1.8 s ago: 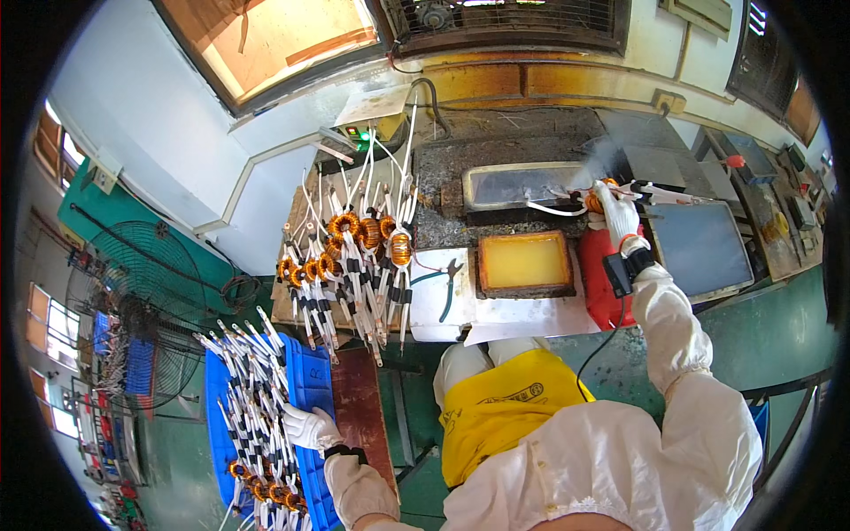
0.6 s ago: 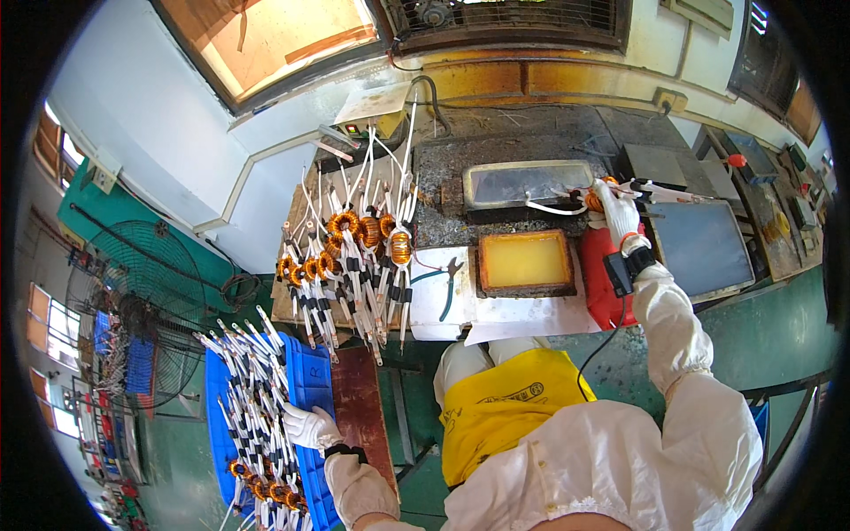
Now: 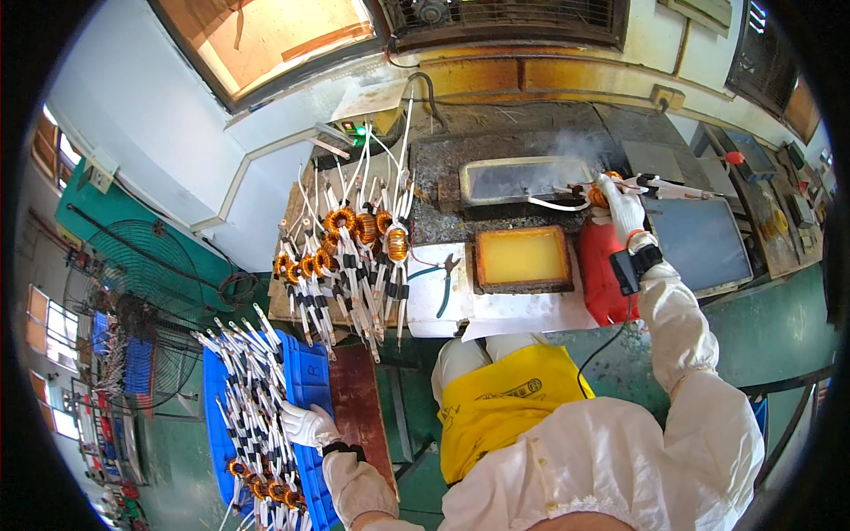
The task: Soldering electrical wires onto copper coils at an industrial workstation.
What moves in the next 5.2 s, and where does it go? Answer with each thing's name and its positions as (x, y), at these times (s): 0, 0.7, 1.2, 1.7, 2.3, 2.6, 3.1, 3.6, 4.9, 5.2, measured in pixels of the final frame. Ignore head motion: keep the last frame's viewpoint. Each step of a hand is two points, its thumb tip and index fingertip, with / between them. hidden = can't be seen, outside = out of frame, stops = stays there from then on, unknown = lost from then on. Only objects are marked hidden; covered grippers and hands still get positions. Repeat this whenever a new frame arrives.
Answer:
copper toroidal coil with white leads: (604, 191) (620, 194) (633, 200) (662, 228) (694, 280) (691, 306) (674, 317) (671, 330) (662, 338) (661, 342)
left hand: (310, 408)/(280, 403) (311, 408)/(279, 404) (311, 408)/(279, 403) (311, 405)/(276, 402) (547, 362)/(548, 353) (660, 351)/(668, 325) (655, 333)/(655, 339) (662, 356)/(655, 360) (657, 364)/(648, 367) (648, 370)/(641, 369)
right hand: (604, 178)/(602, 185) (622, 179)/(619, 186) (638, 183)/(630, 193) (682, 213)/(658, 213) (701, 278)/(694, 264) (703, 326)/(693, 301) (690, 333)/(674, 336) (739, 330)/(745, 309) (716, 336)/(709, 336) (715, 334)/(706, 335)

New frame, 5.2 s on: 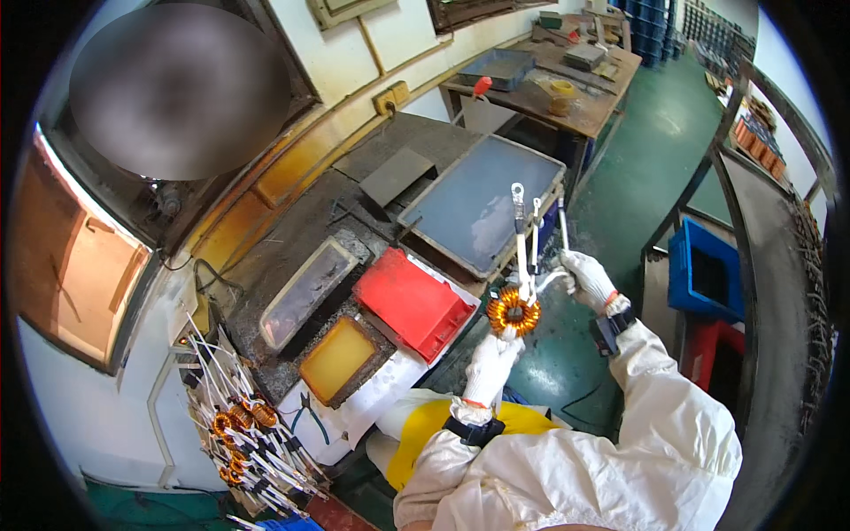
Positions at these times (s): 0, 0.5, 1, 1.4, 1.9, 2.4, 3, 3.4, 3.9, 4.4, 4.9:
copper toroidal coil with white leads: (513, 312) (505, 305) (515, 304) (490, 290) (446, 300) (359, 312) (254, 472) (250, 494) (246, 468) stops
left hand: (519, 345)/(515, 346) (514, 335)/(513, 338) (524, 335)/(518, 344) (507, 326)/(516, 322) (477, 326)/(475, 325) (386, 331)/(369, 323) (273, 471)/(270, 475) (268, 492)/(257, 495) (264, 467)/(251, 472) (270, 466)/(253, 466) (258, 459)/(253, 466)
right hand: (562, 251)/(555, 261) (591, 185)/(578, 181) (527, 170)/(527, 170) (518, 246)/(504, 245) (445, 285)/(444, 270) (370, 317)/(369, 269) (392, 293)/(383, 282) (393, 289)/(385, 288) (397, 288)/(391, 287) stops

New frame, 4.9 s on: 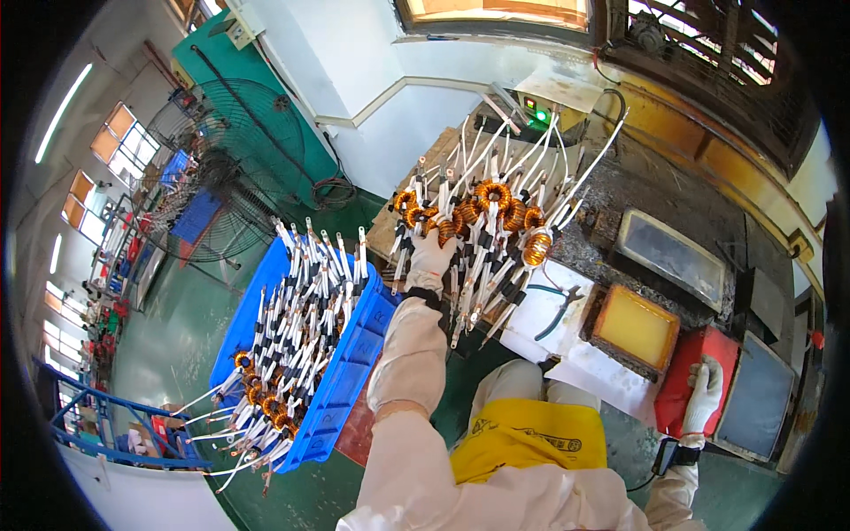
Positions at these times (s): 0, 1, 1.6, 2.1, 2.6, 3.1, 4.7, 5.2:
copper toroidal coil with white leads: hidden hidden hidden (280, 463) (280, 463) (263, 456) outside (598, 471)
left hand: (454, 239)/(438, 232) (452, 242)/(427, 233) (328, 395)/(311, 384) (318, 418)/(317, 417) (338, 431)/(339, 427) (295, 417)/(295, 416) (501, 413)/(501, 408) (595, 447)/(608, 430)
right hand: (706, 366)/(704, 358) (705, 365)/(705, 356) (709, 361)/(707, 352) (706, 357)/(704, 346) (710, 352)/(708, 342) (711, 352)/(710, 341) (570, 431)/(573, 406) (569, 440)/(565, 416)

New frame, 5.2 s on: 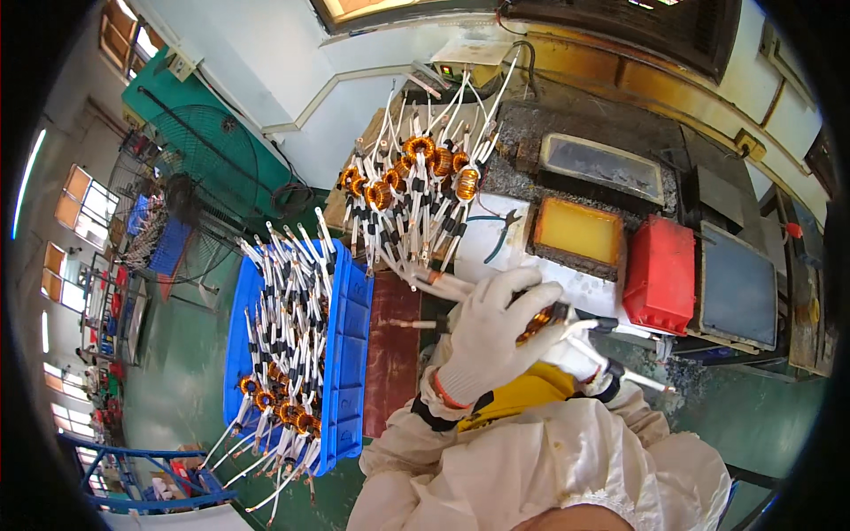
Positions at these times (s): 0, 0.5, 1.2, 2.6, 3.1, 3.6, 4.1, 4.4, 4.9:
copper toroidal coil with white leads: (535, 323) (595, 279) (589, 293) (627, 308) (646, 309) (649, 300) (651, 300) (650, 294) (648, 274)
left hand: (548, 326)/(551, 302) (470, 282)/(471, 267) (531, 291)/(535, 275) (463, 257)/(483, 255) (413, 233)/(432, 227) (440, 234)/(451, 224) (445, 231)/(452, 220) (488, 242)/(502, 240) (578, 310)/(586, 326)
right hand: (533, 339)/(523, 318) (580, 313)/(575, 291) (574, 327)/(569, 306) (634, 329)/(616, 295) (666, 327)/(645, 294) (659, 326)/(648, 294) (659, 328)/(643, 296) (651, 330)/(640, 302) (633, 302)/(639, 288)

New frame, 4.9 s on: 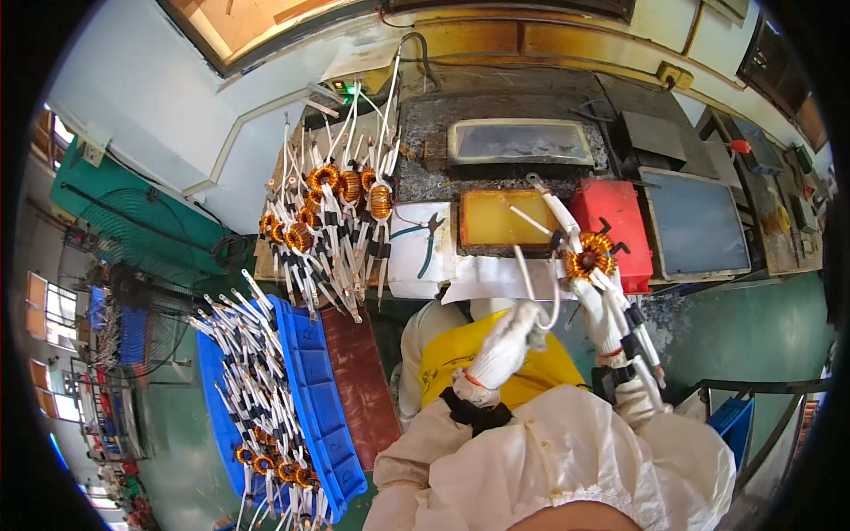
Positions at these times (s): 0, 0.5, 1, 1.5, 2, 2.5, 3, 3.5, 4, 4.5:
copper toroidal coil with white leads: (590, 258) (581, 253) (574, 249) (578, 252) (611, 189) (607, 170) stops
left hand: (524, 305)/(538, 318) (479, 270)/(491, 283) (476, 268)/(490, 280) (479, 269)/(491, 281) (516, 200)/(527, 211) (528, 166)/(533, 170) (531, 170)/(534, 174) stops
right hand: (583, 281)/(587, 262) (570, 270)/(577, 256) (564, 267)/(570, 252) (567, 269)/(573, 253) (614, 202)/(610, 205) (619, 168)/(606, 173) (614, 166)/(602, 175) (616, 164)/(604, 172) (613, 160)/(601, 171) (611, 158)/(599, 172)

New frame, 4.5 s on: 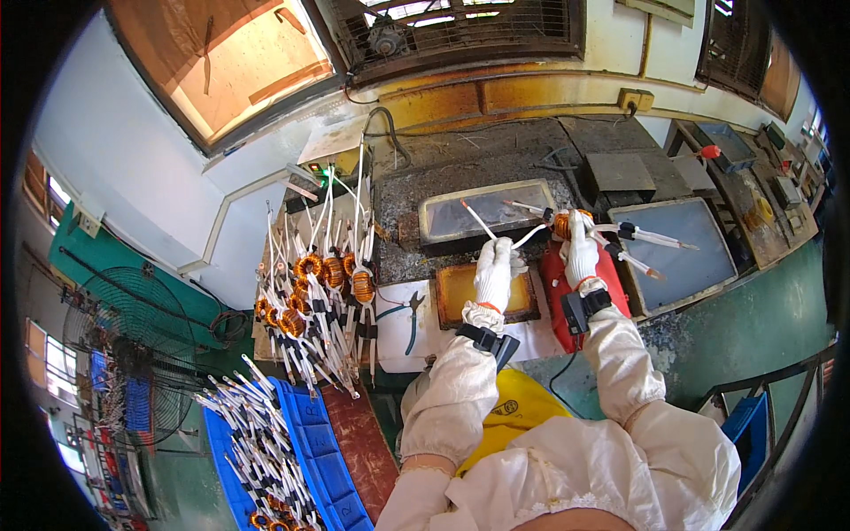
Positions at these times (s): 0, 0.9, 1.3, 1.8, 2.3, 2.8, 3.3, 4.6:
left hand: (504, 239)/(510, 242) (486, 236)/(494, 240) (482, 236)/(490, 239) (479, 236)/(485, 243) (479, 238)/(486, 240) (478, 236)/(485, 241) (477, 236)/(486, 240) (489, 242)/(497, 246)
right hand: (578, 211)/(568, 226) (562, 222)/(563, 230) (556, 223)/(559, 227) (555, 224)/(558, 229) (554, 223)/(559, 232) (554, 226)/(559, 234) (553, 225)/(558, 234) (567, 229)/(573, 235)

